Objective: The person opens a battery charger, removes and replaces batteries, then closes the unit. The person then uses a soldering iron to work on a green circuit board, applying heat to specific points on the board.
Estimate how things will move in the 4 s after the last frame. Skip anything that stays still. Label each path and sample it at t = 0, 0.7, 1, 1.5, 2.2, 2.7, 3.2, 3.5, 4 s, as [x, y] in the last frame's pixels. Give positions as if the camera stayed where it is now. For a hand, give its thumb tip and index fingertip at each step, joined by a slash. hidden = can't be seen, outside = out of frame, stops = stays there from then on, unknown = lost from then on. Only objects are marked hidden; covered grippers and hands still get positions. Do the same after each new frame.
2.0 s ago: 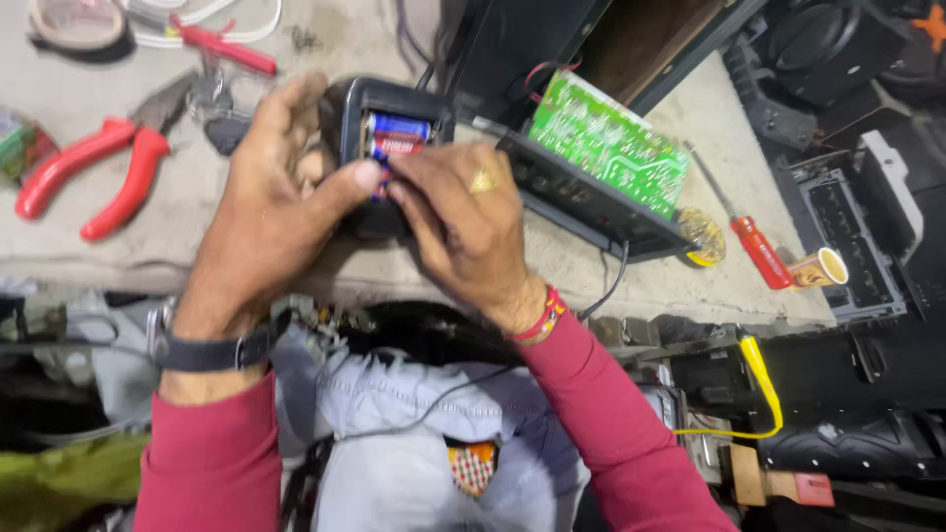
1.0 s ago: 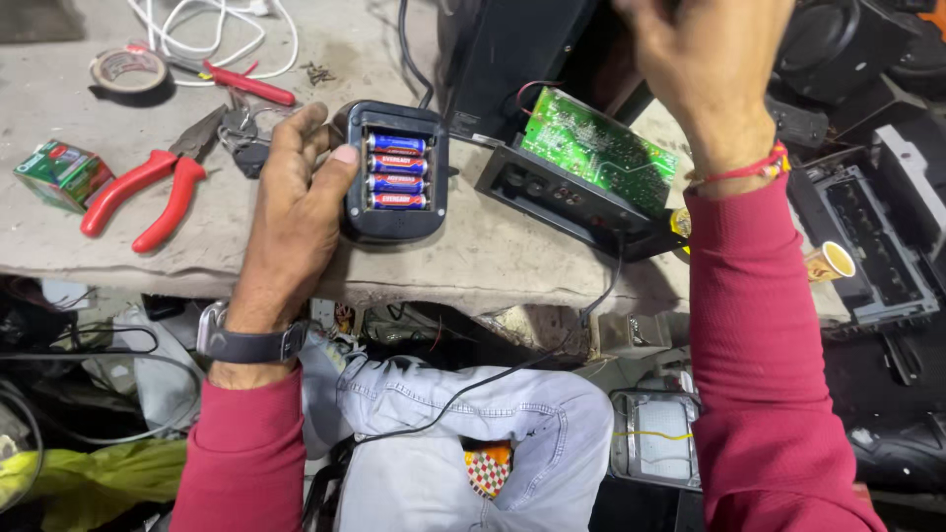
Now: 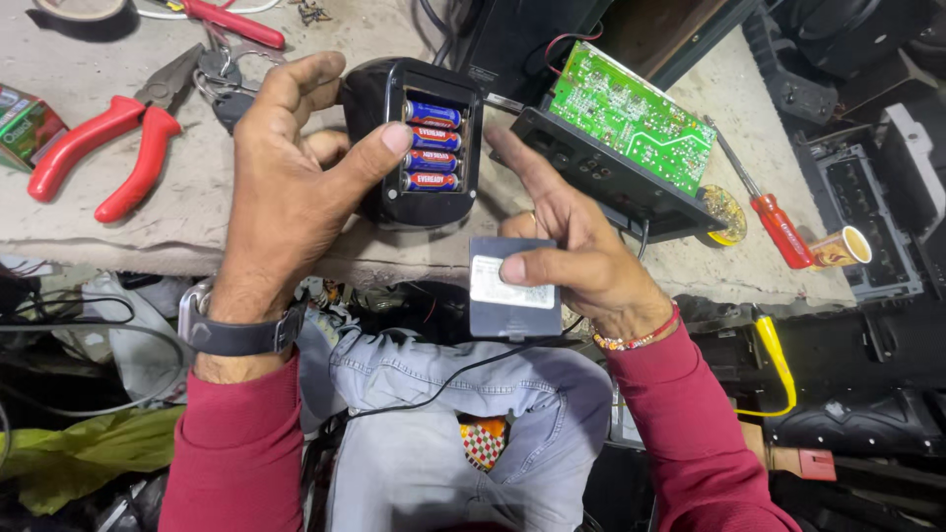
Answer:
black battery cover with white label: [514, 288] [594, 282] [509, 272] [519, 259] [482, 158] [450, 157] [420, 138] [408, 141] [420, 149]
left hand: [402, 131]/[341, 53] [334, 107]/[318, 42] [419, 230]/[329, 25] [435, 221]/[346, 36] [398, 204]/[336, 47] [400, 204]/[336, 45] [389, 205]/[338, 52] [390, 203]/[338, 42] [402, 189]/[369, 68]
right hand: [514, 275]/[496, 138] [620, 246]/[621, 219] [500, 248]/[506, 175] [517, 236]/[524, 182] [524, 163]/[521, 118] [487, 141]/[468, 107] [438, 172]/[438, 92] [431, 171]/[417, 95] [424, 168]/[458, 99]

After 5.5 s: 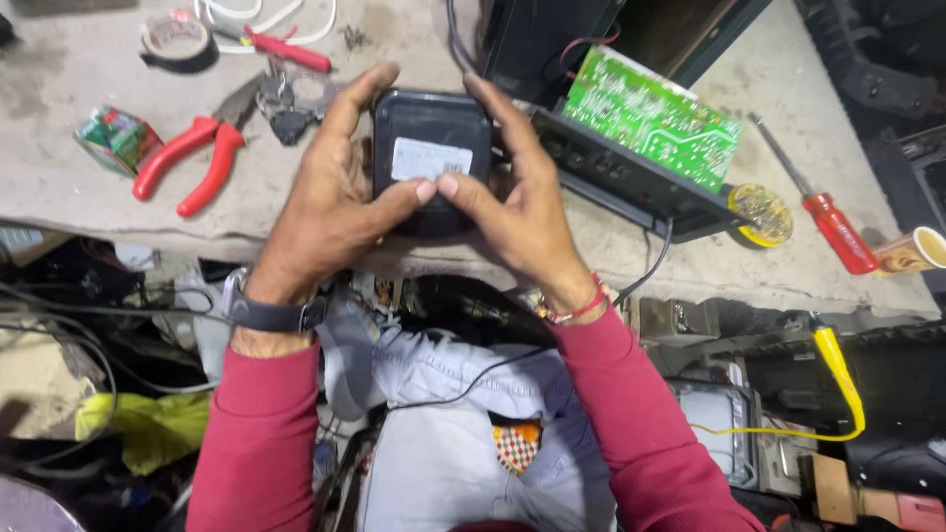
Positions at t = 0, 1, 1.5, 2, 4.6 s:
black battery-powered unit: [432, 163] outside outside outside hidden
left hand: [418, 190]/[382, 75] outside outside [406, 14]/outside outside
right hand: [444, 172]/[473, 82] [523, 194]/[552, 167] [524, 193]/[549, 174] [509, 245]/[556, 186] unknown

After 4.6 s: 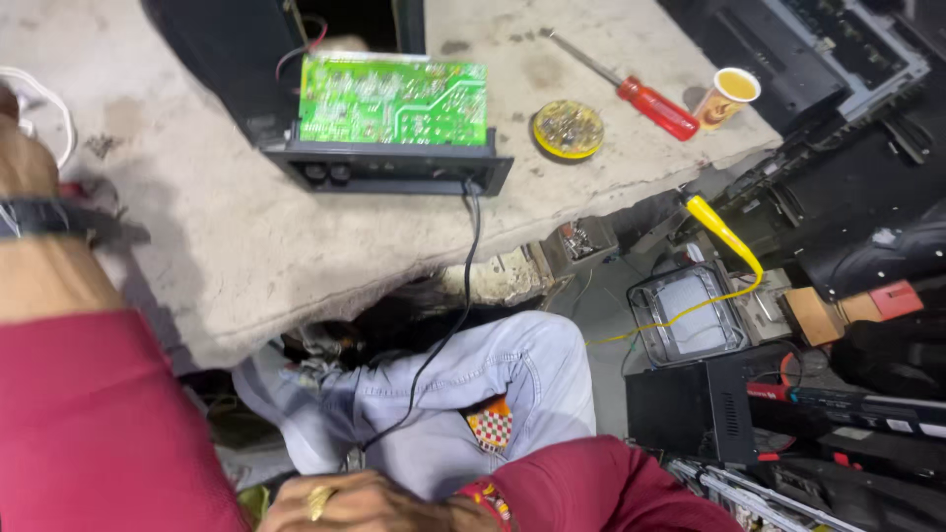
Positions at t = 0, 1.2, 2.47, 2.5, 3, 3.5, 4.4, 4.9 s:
green circuit board on black panel: [392, 121] [415, 114] [377, 118] [376, 119] [363, 139] [416, 92] [395, 63] [404, 98]
left hand: [50, 60]/[77, 72] [284, 203]/[285, 158] [289, 202]/[272, 174] [289, 203]/[272, 175] [257, 190]/[249, 187] unknown

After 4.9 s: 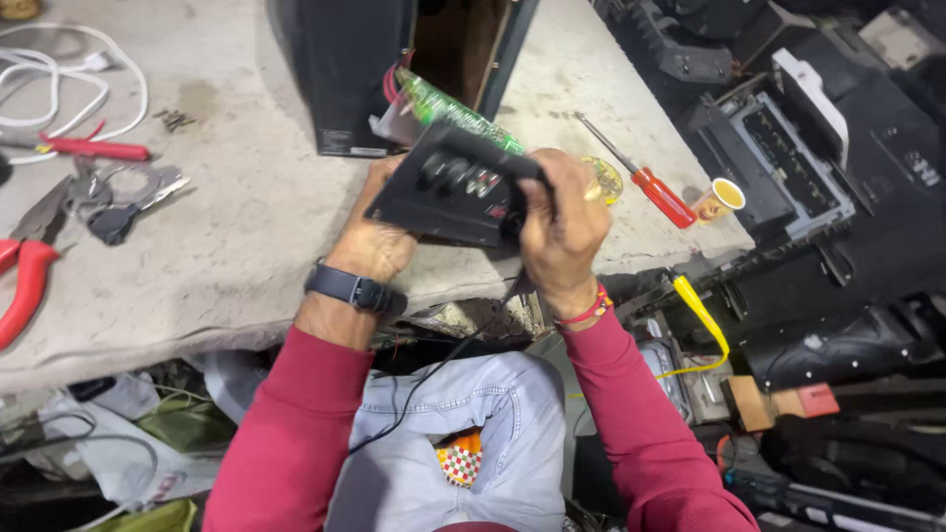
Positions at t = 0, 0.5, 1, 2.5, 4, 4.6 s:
green circuit board on black panel: [455, 163] [448, 179] [434, 195] [419, 186] [461, 192] [466, 187]
yellow soldering iron: [692, 299] [692, 299] [692, 299] [702, 212] [609, 209] [611, 211]
left hand: [426, 155]/[440, 156] [409, 164]/[427, 159] [397, 165]/[417, 164] [426, 154]/[438, 149] [430, 165]/[436, 170] [433, 167]/[442, 158]
right hand: [525, 171]/[538, 156] [504, 227]/[511, 204] [625, 312]/[657, 298] [709, 211]/[717, 211] [656, 200]/[635, 214] [656, 199]/[631, 216]

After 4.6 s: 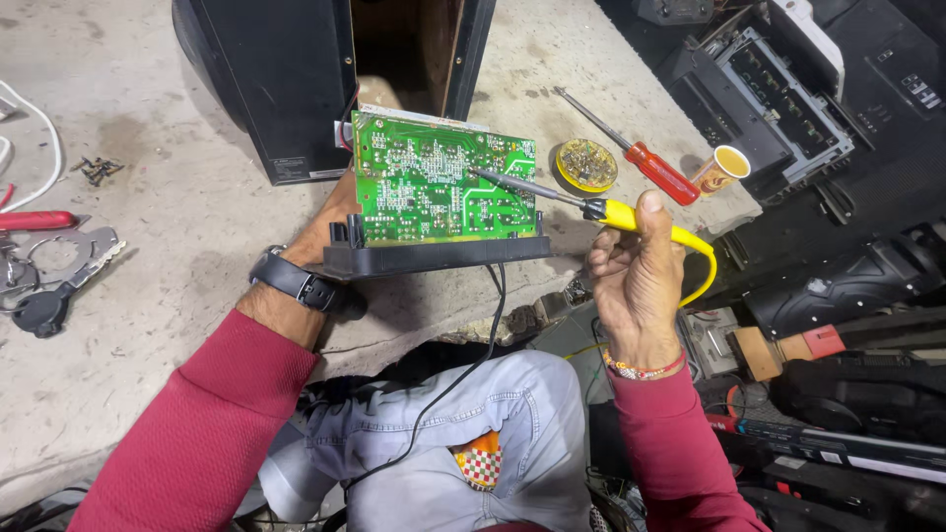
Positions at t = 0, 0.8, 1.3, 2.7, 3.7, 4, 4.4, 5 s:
green circuit board on black panel: [442, 192] [443, 190] [445, 194] [446, 201] [429, 183] [417, 183] [404, 186] [434, 188]
yellow soldering iron: [609, 213] [613, 218] [616, 230] [617, 226] [631, 226] [649, 226] [551, 215] [569, 235]
left hand: [403, 176]/[411, 161] [404, 165]/[418, 163] [394, 172]/[407, 159] [403, 177]/[412, 155] [399, 180]/[411, 163] [383, 161]/[395, 143] [370, 145]/[384, 131] [341, 158]/[352, 156]
right hand: [659, 197]/[630, 213] [665, 205]/[634, 214] [665, 227]/[645, 236] [673, 219]/[642, 230] [693, 225]/[650, 223] [614, 285]/[648, 239] [509, 252]/[541, 234] [542, 252]/[557, 260]

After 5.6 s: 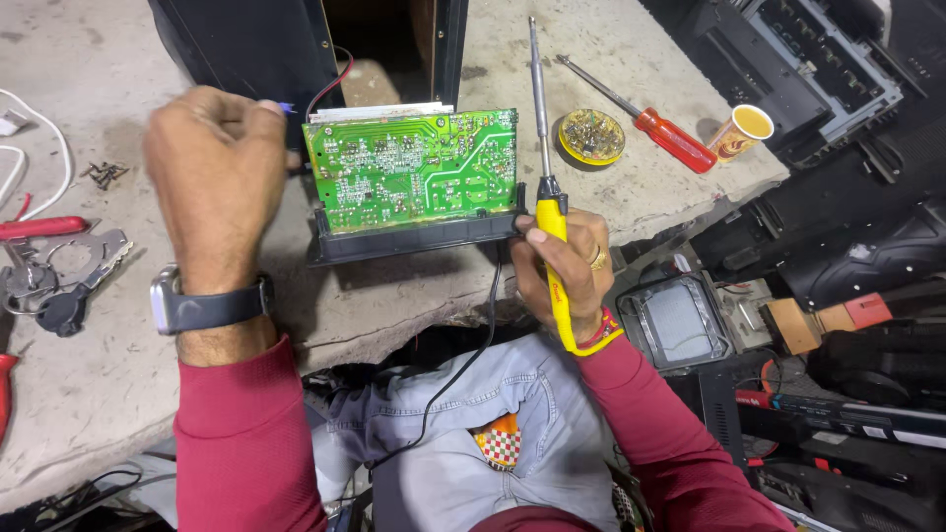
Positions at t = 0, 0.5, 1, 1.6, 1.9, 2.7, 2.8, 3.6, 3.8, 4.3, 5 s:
yellow soldering iron: [550, 204] [584, 236] [588, 273] [587, 258] [610, 260] [679, 243] [692, 251] [573, 253] [572, 247] [576, 242] [574, 236]
small blue capacitor: [282, 108] [351, 76] [352, 76] [363, 79] [365, 80] [349, 67] [348, 72] [348, 82] stops
left hand: [260, 98]/[262, 114] [333, 81]/[332, 93] [343, 87]/[342, 92] [356, 85]/[351, 86] [356, 87]/[352, 87] [338, 89]/[333, 89] [339, 83]/[333, 87] stops
right hand: [528, 232]/[539, 234] [548, 277]/[578, 257] [604, 310]/[629, 271] [607, 291]/[625, 256] [638, 288]/[646, 255] [711, 264]/[693, 249] [725, 264]/[707, 251] [600, 279]/[608, 247] [600, 276]/[606, 242] [610, 269]/[609, 239] [622, 253]/[605, 226]

